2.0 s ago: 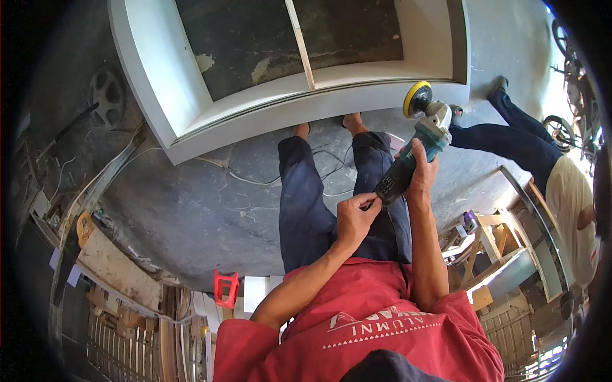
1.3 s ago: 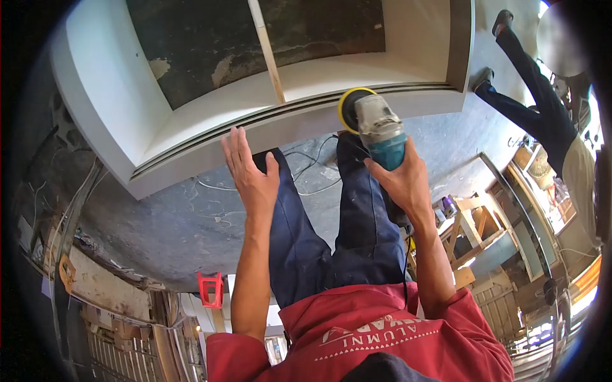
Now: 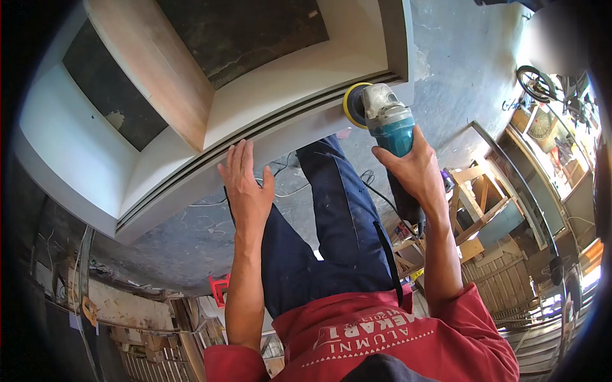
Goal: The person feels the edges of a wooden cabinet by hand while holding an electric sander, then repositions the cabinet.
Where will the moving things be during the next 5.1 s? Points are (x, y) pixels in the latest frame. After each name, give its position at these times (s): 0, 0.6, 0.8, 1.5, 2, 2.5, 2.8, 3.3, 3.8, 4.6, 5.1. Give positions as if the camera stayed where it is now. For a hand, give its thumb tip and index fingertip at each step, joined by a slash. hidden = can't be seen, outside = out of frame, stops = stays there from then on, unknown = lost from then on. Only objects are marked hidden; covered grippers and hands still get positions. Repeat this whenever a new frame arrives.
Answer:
teal electric sander with yellow disc: (392, 135) (382, 131) (346, 145) (202, 214) (258, 187) (330, 184) (265, 194) (249, 194) (374, 153) (404, 133) (405, 124)
left hand: (264, 168)/(248, 141) (261, 161)/(250, 136) (211, 180)/(201, 163) (162, 232)/(148, 222) (165, 219)/(147, 208) (221, 188)/(213, 165) (192, 208)/(189, 194) (182, 207)/(163, 190) (247, 175)/(236, 147) (244, 167)/(228, 136) unknown
right hand: (379, 149)/(402, 142) (371, 149)/(394, 136) (331, 165)/(359, 148) (199, 235)/(217, 209) (246, 210)/(277, 186) (310, 203)/(339, 180) (252, 217)/(282, 190) (238, 217)/(268, 194) (351, 169)/(379, 155) (397, 149)/(417, 142) (401, 140)/(418, 132)

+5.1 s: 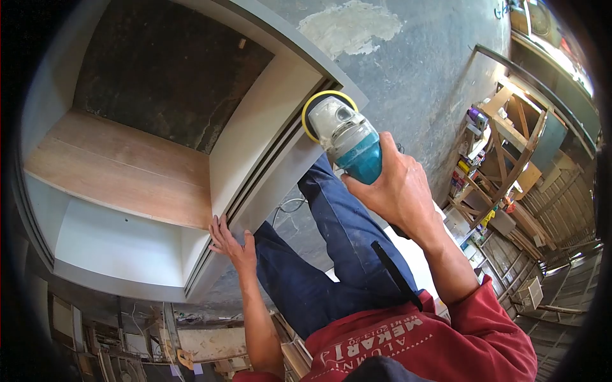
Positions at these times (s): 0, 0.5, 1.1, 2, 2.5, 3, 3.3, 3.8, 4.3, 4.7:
teal electric sander with yellow disc: (356, 151) (362, 152) (351, 168) (356, 163) (368, 153) (374, 194) (441, 171) (395, 159) (360, 148) (333, 175)
right hand: (354, 177)/(378, 148) (358, 177)/(384, 154) (350, 192)/(374, 165) (352, 188)/(376, 161) (357, 178)/(383, 151) (363, 218)/(387, 186) (423, 193)/(443, 168) (385, 183)/(409, 156) (359, 173)/(382, 147) (340, 201)/(361, 167)

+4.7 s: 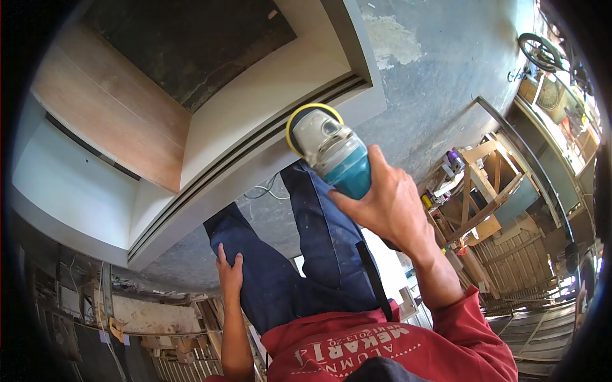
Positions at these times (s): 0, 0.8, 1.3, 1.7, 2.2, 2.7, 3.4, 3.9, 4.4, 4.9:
teal electric sander with yellow disc: (340, 164) (372, 150) (361, 154) (370, 151) (379, 147) (338, 185) (431, 192) (406, 170) (373, 159) (303, 198)
right hand: (340, 192)/(369, 165) (369, 177)/(397, 159) (360, 182)/(388, 160) (369, 176)/(393, 159) (372, 172)/(396, 152) (336, 210)/(363, 185) (415, 208)/(434, 190) (389, 190)/(414, 170) (361, 182)/(389, 162) (301, 223)/(327, 193)

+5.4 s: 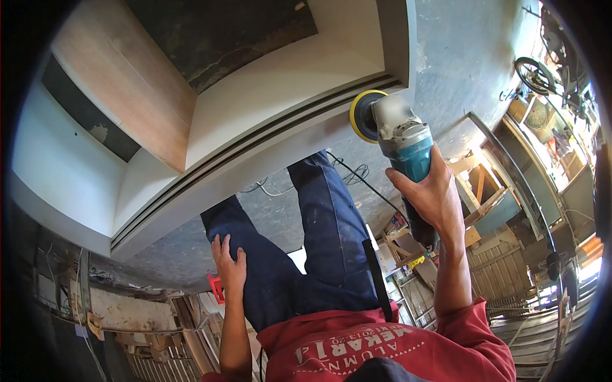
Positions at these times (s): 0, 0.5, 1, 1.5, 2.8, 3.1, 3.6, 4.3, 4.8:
teal electric sander with yellow disc: (405, 151) (318, 189) (260, 221) (391, 172) (326, 226) (239, 239) (211, 241) (204, 243) (290, 202)
left hand: (239, 250)/(227, 235) (226, 254)/(214, 239) (212, 259)/(201, 245) (212, 252)/(200, 237) (192, 218)/(176, 197) (165, 246)/(158, 233) (155, 253)/(149, 242) (160, 257)/(153, 245) (167, 245)/(161, 231)
right hand: (392, 171)/(414, 156) (306, 214)/(337, 191) (255, 243)/(280, 220) (369, 192)/(393, 172) (306, 247)/(333, 216) (230, 261)/(253, 236) (207, 262)/(226, 241) (201, 263)/(219, 244) (272, 226)/(306, 197)

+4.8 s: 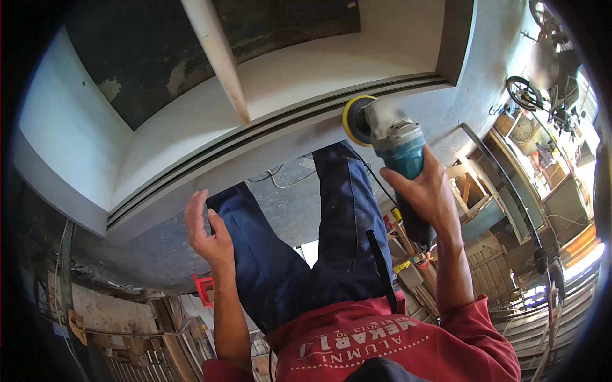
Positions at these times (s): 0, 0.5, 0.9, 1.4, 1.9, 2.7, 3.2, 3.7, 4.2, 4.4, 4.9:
teal electric sander with yellow disc: (399, 151) (460, 160) (455, 177) (456, 178) (449, 159) (425, 137) (454, 129) (378, 158) (394, 151) (436, 132) (476, 152)
left hand: (209, 212)/(204, 192) (331, 149)/(330, 115) (394, 119)/(397, 91) (434, 105)/(432, 83) (343, 131)/(341, 103) (275, 165)/(264, 133) (264, 170)/(254, 139) (213, 196)/(197, 171) (214, 195)/(197, 169) (215, 192)/(198, 166) (385, 121)/(386, 91)
right hand: (387, 171)/(406, 151) (450, 173)/(454, 162) (449, 188)/(449, 177) (453, 186)/(453, 175) (442, 171)/(449, 155) (421, 157)/(438, 145) (448, 143)/(455, 132) (372, 179)/(397, 159) (385, 173)/(408, 154) (430, 149)/(442, 136) (470, 166)/(474, 153)

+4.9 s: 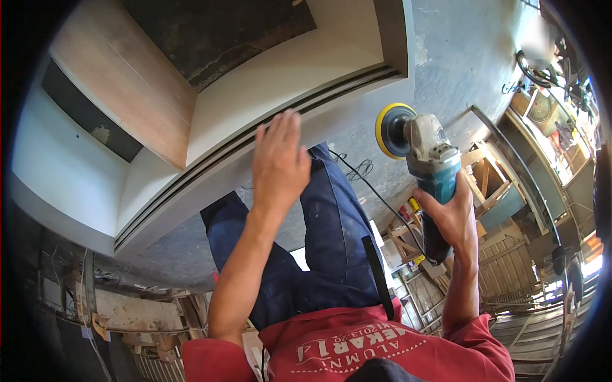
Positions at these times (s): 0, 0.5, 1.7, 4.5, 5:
teal electric sander with yellow disc: (433, 169) (434, 183) (257, 288) hidden (133, 276)
left hand: (301, 147)/(295, 113) (319, 147)/(324, 114) (165, 224)/(160, 208) unknown
right hand: (417, 192)/(434, 168) (417, 203)/(433, 182) (246, 303)/(264, 280) unknown

